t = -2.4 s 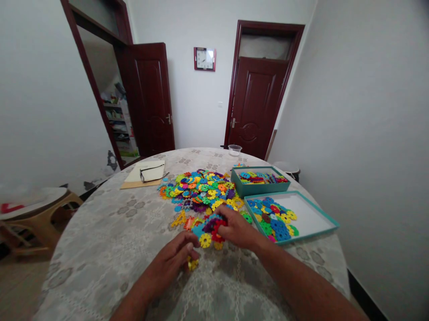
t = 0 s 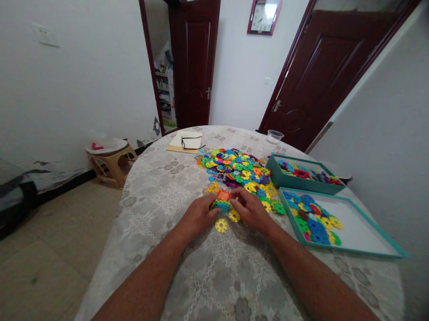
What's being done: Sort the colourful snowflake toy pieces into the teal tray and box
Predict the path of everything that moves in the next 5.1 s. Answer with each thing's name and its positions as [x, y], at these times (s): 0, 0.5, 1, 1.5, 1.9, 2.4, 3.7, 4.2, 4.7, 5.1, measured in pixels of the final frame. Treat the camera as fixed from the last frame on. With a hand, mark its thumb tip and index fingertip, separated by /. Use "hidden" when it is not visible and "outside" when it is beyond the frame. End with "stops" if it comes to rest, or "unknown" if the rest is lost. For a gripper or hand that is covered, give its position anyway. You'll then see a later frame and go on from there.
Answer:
stack of pieces with light blue square: [222, 206] [215, 208] [215, 210] [217, 212] [214, 209] [214, 208] [224, 198] [251, 177] hidden hidden
red square piece: [238, 199] [237, 199] [232, 196] [220, 207] hidden hidden hidden hidden hidden hidden
left hand: [219, 211]/[222, 206] [216, 214]/[216, 209] [212, 215]/[215, 210] [213, 215]/[219, 208] [214, 213]/[216, 206] [211, 213]/[212, 211] [212, 211]/[217, 198] [213, 214]/[217, 204] [215, 216]/[218, 208] [219, 233]/[225, 216]
right hand: [232, 202]/[230, 198] [239, 203]/[241, 204] [239, 193]/[237, 196] [225, 204]/[223, 206] [222, 209]/[217, 208] [226, 206]/[228, 206] [230, 204]/[226, 194] [256, 181]/[254, 176] [289, 163]/[290, 160] [271, 183]/[267, 182]

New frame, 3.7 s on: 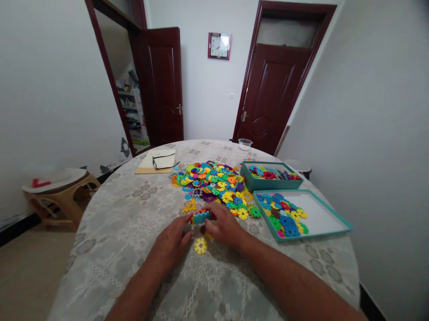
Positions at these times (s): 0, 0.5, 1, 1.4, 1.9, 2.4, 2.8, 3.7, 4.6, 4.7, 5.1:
stack of pieces with light blue square: [200, 218] [224, 190] hidden hidden hidden hidden hidden hidden hidden hidden hidden
yellow snowflake piece: [200, 245] [200, 245] [200, 245] [200, 245] [204, 240] [204, 239] [208, 237] [210, 238] [209, 237] [210, 237] [242, 204]
left hand: [190, 234]/[194, 218] [191, 238]/[195, 225] [193, 240]/[196, 229] [200, 257]/[204, 236] [203, 247]/[204, 236] [205, 245]/[207, 229] [204, 244]/[206, 233] [209, 247]/[207, 238] [206, 243]/[209, 238] [208, 243]/[211, 238] [209, 242]/[214, 235]
right hand: [208, 222]/[202, 213] [228, 193]/[227, 188] [256, 169]/[257, 166] [243, 191]/[240, 191] [215, 239]/[216, 233] [213, 238]/[209, 238] [216, 238]/[209, 233] [216, 241]/[213, 235] [214, 240]/[210, 237] [213, 242]/[211, 241] [244, 208]/[238, 200]

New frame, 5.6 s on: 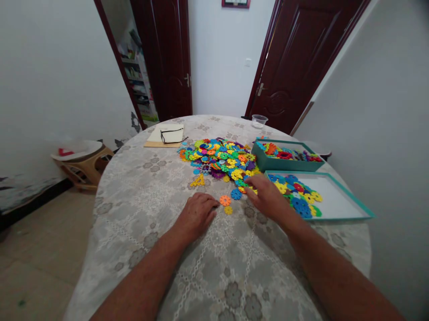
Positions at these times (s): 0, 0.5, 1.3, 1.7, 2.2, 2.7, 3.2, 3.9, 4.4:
orange snowflake piece: [225, 201] [223, 200] [226, 201] [222, 206] [228, 204] [260, 195] [288, 187] stops
right hand: [248, 188]/[246, 186] [228, 213]/[229, 211] [227, 204]/[227, 203] [224, 209]/[222, 210] [228, 208]/[228, 211] [276, 176]/[274, 170] [240, 187]/[248, 175] [228, 193]/[222, 188] [241, 205]/[235, 197]

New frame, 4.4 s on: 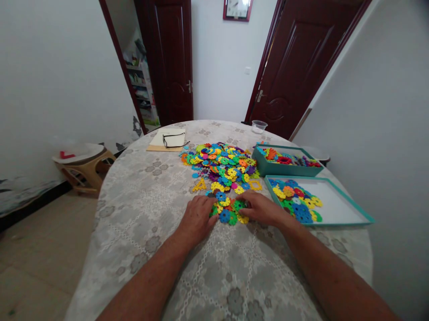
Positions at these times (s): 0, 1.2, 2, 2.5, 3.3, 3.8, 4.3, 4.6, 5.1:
green snowflake piece: [239, 206] [268, 179] hidden hidden hidden hidden hidden hidden hidden
olive green square piece: hidden [239, 202] [239, 202] [239, 202] [239, 194] [232, 202] [234, 199] [243, 189] [241, 192]
yellow triangle piece: [200, 185] [200, 185] [200, 185] [200, 185] [200, 185] [201, 184] [200, 185] [203, 185] [232, 200]
left hand: [217, 216]/[219, 203] [215, 214]/[218, 206] [218, 215]/[218, 207] [202, 206]/[205, 195] [195, 199]/[197, 188] [201, 192]/[200, 185] [199, 192]/[197, 191] [201, 192]/[199, 193] [233, 204]/[232, 203]
right hand: [242, 210]/[237, 202] [268, 182]/[265, 180] [249, 193]/[243, 186] [248, 196]/[243, 188] [242, 198]/[237, 192] [231, 209]/[232, 204] [236, 202]/[233, 198] [239, 192]/[237, 185] [235, 195]/[233, 188]

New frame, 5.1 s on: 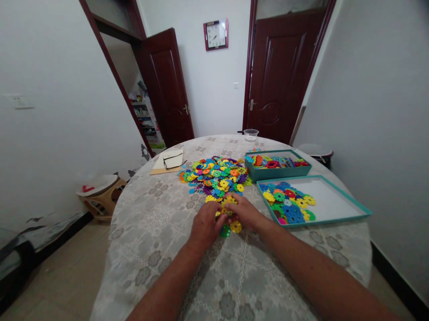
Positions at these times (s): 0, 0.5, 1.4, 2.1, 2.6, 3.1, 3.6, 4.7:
olive green square piece: [230, 202] [236, 193] [239, 192] [228, 204] [273, 159] hidden hidden hidden
red-orange toy piece: [222, 215] [224, 213] hidden [223, 208] [268, 164] hidden hidden hidden
stack of yellow, green and blue snowflakes: hidden hidden hidden hidden [235, 226] [235, 226] [234, 228] [223, 229]
left hand: [223, 214]/[222, 212] [222, 219]/[222, 214] [222, 208]/[223, 208] [222, 206]/[223, 209] [205, 218]/[208, 211] [207, 231]/[208, 218] [207, 230]/[210, 213] [210, 227]/[210, 218]
right hand: [225, 205]/[223, 198] [233, 197]/[232, 191] [235, 195]/[235, 188] [220, 211]/[219, 199] [264, 163]/[270, 156] [256, 170]/[256, 167] [239, 229]/[239, 225] [222, 237]/[219, 228]

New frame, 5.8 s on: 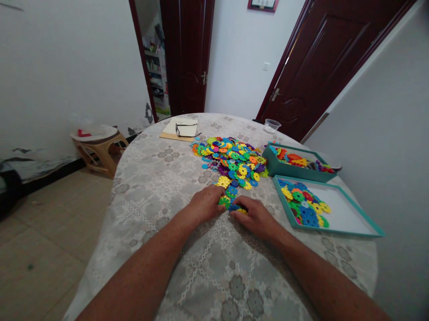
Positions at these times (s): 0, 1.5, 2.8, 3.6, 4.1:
left hand: [223, 208]/[225, 200] [225, 209]/[233, 201] [229, 204]/[233, 200] [220, 199]/[226, 192] [231, 218]/[233, 205]
right hand: [233, 212]/[233, 212] [228, 210]/[229, 203] [296, 190]/[289, 187] [245, 205]/[245, 200] [243, 211]/[243, 208]

